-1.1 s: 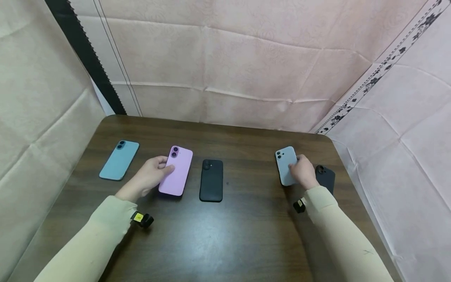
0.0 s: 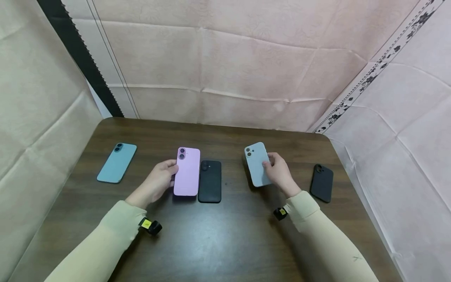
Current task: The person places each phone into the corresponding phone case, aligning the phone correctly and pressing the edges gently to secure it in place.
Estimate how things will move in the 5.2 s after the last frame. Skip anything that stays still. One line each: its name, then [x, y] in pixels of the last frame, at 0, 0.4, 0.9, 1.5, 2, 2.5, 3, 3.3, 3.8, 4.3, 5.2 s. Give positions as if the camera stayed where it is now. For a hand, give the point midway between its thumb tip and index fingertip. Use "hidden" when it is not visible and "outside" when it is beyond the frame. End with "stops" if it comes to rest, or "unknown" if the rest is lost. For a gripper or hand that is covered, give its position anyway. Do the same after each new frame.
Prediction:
pink-purple phone: [187, 172] [195, 171] [202, 174] [204, 171] [203, 172] [202, 172] [202, 172] [201, 172] [202, 176] [201, 181] hidden
light blue phone case: [258, 164] [242, 162] [228, 163] [223, 166] [218, 168] [217, 169] [216, 168] [215, 168] [213, 171] stops
left hand: [177, 163] [185, 165] [192, 167] [197, 164] [199, 164] stops
right hand: [264, 158] [247, 156] [234, 158] [227, 160] [222, 163] [221, 163] [222, 162] [223, 161] [220, 163] [219, 166] [218, 170]

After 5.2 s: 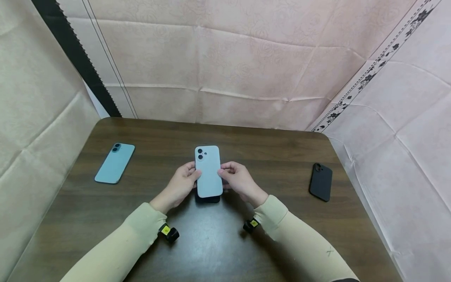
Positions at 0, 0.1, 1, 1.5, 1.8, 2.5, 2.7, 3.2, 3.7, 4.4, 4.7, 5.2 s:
light blue phone case: [209, 172] [208, 172] [213, 178] [213, 177] [213, 179] [213, 180] [212, 182] [212, 183] [213, 180] [215, 173] [214, 173] [212, 168]
left hand: [200, 166] [200, 166] [206, 172] [206, 169] [205, 170] [204, 170] [203, 163] [202, 163] [205, 166] [207, 172] [206, 172] [203, 168]
right hand: [217, 170] [217, 170] [221, 158] [223, 157] [222, 158] [221, 159] [219, 161] [217, 162] [221, 159] [224, 154] [224, 155] [221, 159]

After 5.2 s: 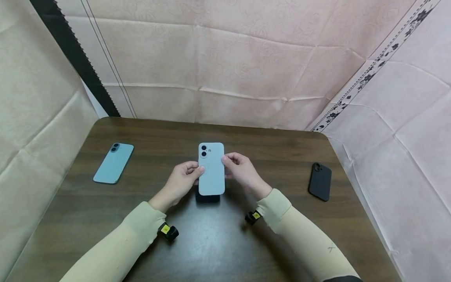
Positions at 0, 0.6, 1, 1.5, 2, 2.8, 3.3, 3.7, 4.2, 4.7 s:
light blue phone case: [211, 168] [209, 166] [208, 165] [208, 164] [202, 157] [206, 152] [207, 153] [207, 153] [206, 154] [210, 156]
left hand: [202, 168] [200, 165] [199, 165] [198, 164] [192, 157] [200, 165] [201, 166] stops
right hand: [220, 159] [217, 167] [216, 168] [216, 168] [213, 172] [215, 168] [216, 167] [216, 168] [216, 167] [219, 163]

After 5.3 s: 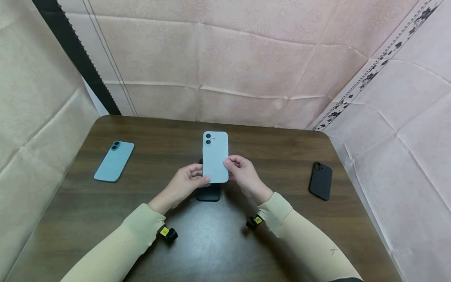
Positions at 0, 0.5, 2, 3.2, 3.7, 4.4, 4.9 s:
light blue phone case: [216, 157] [214, 158] [205, 172] [206, 166] [201, 160] [204, 167] [209, 178]
left hand: [208, 173] [207, 176] [192, 150] [195, 157] [189, 152] [193, 157] [201, 165]
right hand: [222, 161] [221, 162] [213, 174] [214, 169] [210, 177] [212, 171] [219, 163]

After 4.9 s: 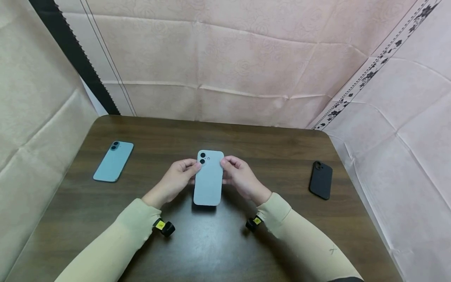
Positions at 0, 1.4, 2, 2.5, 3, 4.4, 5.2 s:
light blue phone case: [209, 178] [215, 180] [213, 180] [216, 179] [229, 176] [243, 182] [241, 180]
left hand: [201, 165] [205, 175] [205, 176] [207, 175] [220, 173] [236, 182] [236, 183]
right hand: [218, 163] [223, 158] [223, 158] [224, 162] [236, 170] [248, 180] [246, 180]

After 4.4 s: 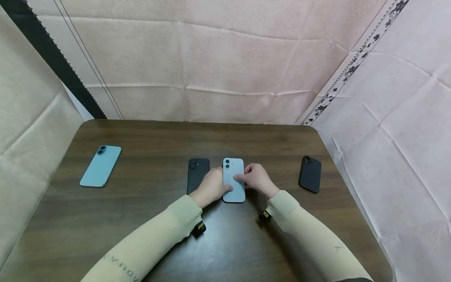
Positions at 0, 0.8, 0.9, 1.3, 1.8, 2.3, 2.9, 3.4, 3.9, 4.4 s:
left hand: [227, 181] [226, 181] [226, 181] [227, 182] [227, 182] [227, 183] [226, 182] [220, 171] [179, 160] [133, 161]
right hand: [238, 178] [236, 178] [236, 178] [236, 179] [236, 179] [236, 178] [234, 175] [236, 167] [258, 159] [287, 158]

